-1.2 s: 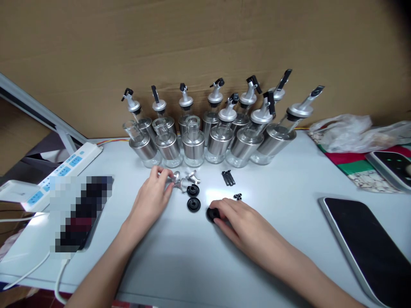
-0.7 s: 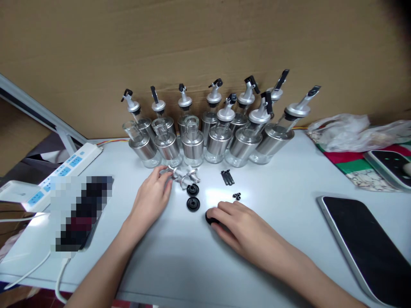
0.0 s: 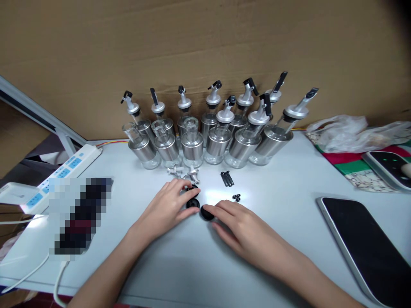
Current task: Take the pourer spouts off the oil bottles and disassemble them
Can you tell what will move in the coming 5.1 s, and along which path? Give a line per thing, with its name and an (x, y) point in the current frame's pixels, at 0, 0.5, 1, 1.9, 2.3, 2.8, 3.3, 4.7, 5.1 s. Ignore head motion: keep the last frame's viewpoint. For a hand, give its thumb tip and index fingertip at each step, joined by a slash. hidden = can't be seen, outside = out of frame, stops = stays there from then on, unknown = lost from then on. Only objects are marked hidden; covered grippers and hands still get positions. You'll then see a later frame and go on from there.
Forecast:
black round stopper: (207, 212) (205, 210) (203, 206) (202, 207) (202, 207) (203, 208) (201, 204) (201, 210) (201, 210)
black round stopper: (193, 204) (190, 205) (190, 210) (189, 211) (189, 211) (190, 213) (187, 208) (186, 212) (186, 212)
left hand: (197, 208)/(201, 191) (192, 206)/(200, 197) (198, 215)/(202, 198) (182, 189)/(191, 179) (183, 186)/(180, 186) (194, 208)/(187, 194) (196, 213)/(197, 190) (187, 131)/(191, 126) (199, 135)/(204, 110)
right hand: (215, 222)/(202, 213) (216, 223)/(205, 215) (216, 223)/(203, 205) (217, 222)/(202, 209) (216, 222)/(202, 209) (217, 223)/(201, 214) (220, 224)/(200, 211) (221, 100)/(222, 95) (223, 96)/(217, 111)

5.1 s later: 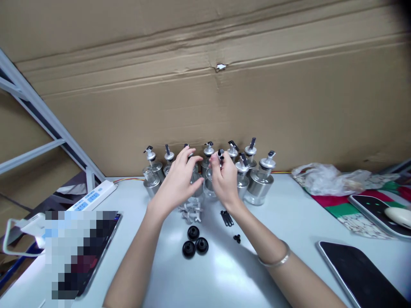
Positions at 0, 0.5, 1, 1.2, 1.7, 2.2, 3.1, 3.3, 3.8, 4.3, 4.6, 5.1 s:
glass oil bottle with steel sleeve: (213, 184) (235, 208) (228, 265) (229, 259) (233, 200) (219, 184) stops
silver pourer spout: (220, 160) (241, 165) (241, 177) (248, 172) (264, 174) (233, 176) (226, 174) (216, 213) (205, 244) (191, 285) outside (214, 249)
black spout lever: (221, 153) (245, 161) (254, 165) (259, 167) (268, 172) hidden hidden hidden hidden hidden hidden (217, 232)
left hand: (200, 178)/(203, 162) (249, 224)/(243, 209) (218, 237)/(256, 239) (225, 247)/(261, 234) (255, 219)/(244, 193) (229, 189)/(225, 168) (193, 177)/(203, 165) (201, 171)/(209, 159) outside (263, 294)/outside (234, 249)/(254, 258) (213, 257)/(218, 234)
right hand: (214, 155)/(212, 163) (213, 152)/(232, 193) (244, 122)/(248, 168) (285, 117)/(262, 169) (231, 167)/(235, 177) (216, 177)/(216, 169) (218, 172)/(217, 163) (206, 202)/(209, 208) (231, 300)/(222, 273) (194, 294)/(188, 272) outside (204, 243)/(201, 247)

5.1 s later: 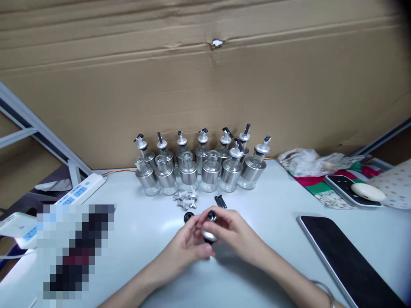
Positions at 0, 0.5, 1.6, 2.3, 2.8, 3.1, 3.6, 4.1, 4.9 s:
silver pourer spout: (209, 231) (198, 223) (195, 240) (191, 231) stops
black spout lever: (212, 216) (207, 211) (202, 231) (227, 198) (235, 197) (233, 197) (227, 198) (225, 201) (223, 199)
black round stopper: (209, 240) (191, 225) (189, 248) (187, 240) stops
left hand: (211, 239)/(213, 217) (197, 229)/(196, 215) (204, 256)/(203, 235) (192, 241)/(195, 230) (192, 244)/(194, 232) (194, 244)/(195, 232) (193, 244)/(195, 231) (192, 244)/(192, 229) (193, 241)/(195, 228)
right hand: (201, 226)/(198, 231) (201, 218)/(196, 204) (205, 235)/(203, 237) (232, 201)/(226, 202) (240, 200)/(235, 200) (236, 201)/(233, 203) (233, 203)/(226, 202) (234, 206)/(220, 198) (218, 212)/(214, 201)

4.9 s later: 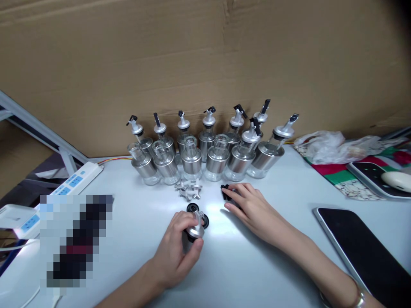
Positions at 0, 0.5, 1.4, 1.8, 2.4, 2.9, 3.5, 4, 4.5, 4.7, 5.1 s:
left hand: (198, 239)/(200, 225) (199, 238)/(201, 225) (196, 236)/(200, 229) (196, 237)/(201, 230) (197, 237)/(202, 229) (197, 236)/(203, 230) (196, 237)/(202, 229) (196, 235)/(202, 228) (197, 236)/(202, 228) (197, 235)/(202, 228) (193, 237)/(198, 236)

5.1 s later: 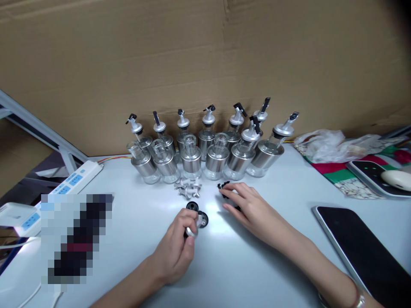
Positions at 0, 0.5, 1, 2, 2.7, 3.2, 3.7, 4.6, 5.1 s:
silver pourer spout: (194, 228) (205, 238) (206, 227) (213, 229) (205, 224) (197, 212) stops
small black spout cap: hidden hidden hidden (221, 232) (233, 213) (239, 195) (236, 203) (234, 212) (233, 219)
black round stopper: (186, 234) (191, 238) (192, 226) hidden (192, 228) (193, 222) (193, 224) stops
left hand: (192, 235)/(197, 234) (196, 241)/(200, 239) (196, 225)/(198, 224) (207, 239)/(220, 236) (200, 231)/(215, 231) (196, 222)/(203, 213) (196, 226)/(204, 215) stops
right hand: (226, 206)/(217, 196) (211, 228)/(211, 238) (216, 221)/(217, 231) (218, 221)/(221, 233) (230, 202)/(241, 225) (242, 192)/(239, 198) (239, 198)/(236, 205) (234, 208)/(235, 215) (231, 213)/(235, 223)

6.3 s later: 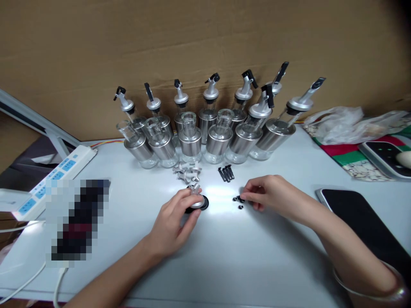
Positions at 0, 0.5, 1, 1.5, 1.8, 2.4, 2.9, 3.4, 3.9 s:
silver pourer spout: (197, 198) (197, 199) (197, 197) (200, 202) (202, 203) (207, 220) (205, 218) (200, 217) (171, 180)
black round stopper: (192, 210) (192, 209) (192, 209) (200, 212) (205, 214) (218, 220) (217, 222) (213, 222) (220, 216)
left hand: (195, 211)/(203, 200) (195, 211)/(204, 200) (197, 211)/(202, 199) (207, 217)/(203, 203) (206, 216)/(195, 217) (200, 221)/(197, 220) (193, 206)/(186, 227) (191, 198)/(178, 227) (160, 174)/(165, 185)
right hand: (240, 194)/(244, 203) (237, 205)/(246, 202) (234, 193)/(242, 196) (226, 200)/(234, 223) (208, 215)/(208, 225) (210, 225)/(226, 237) (215, 225)/(215, 229) (216, 230)/(211, 224) (224, 220)/(220, 217)

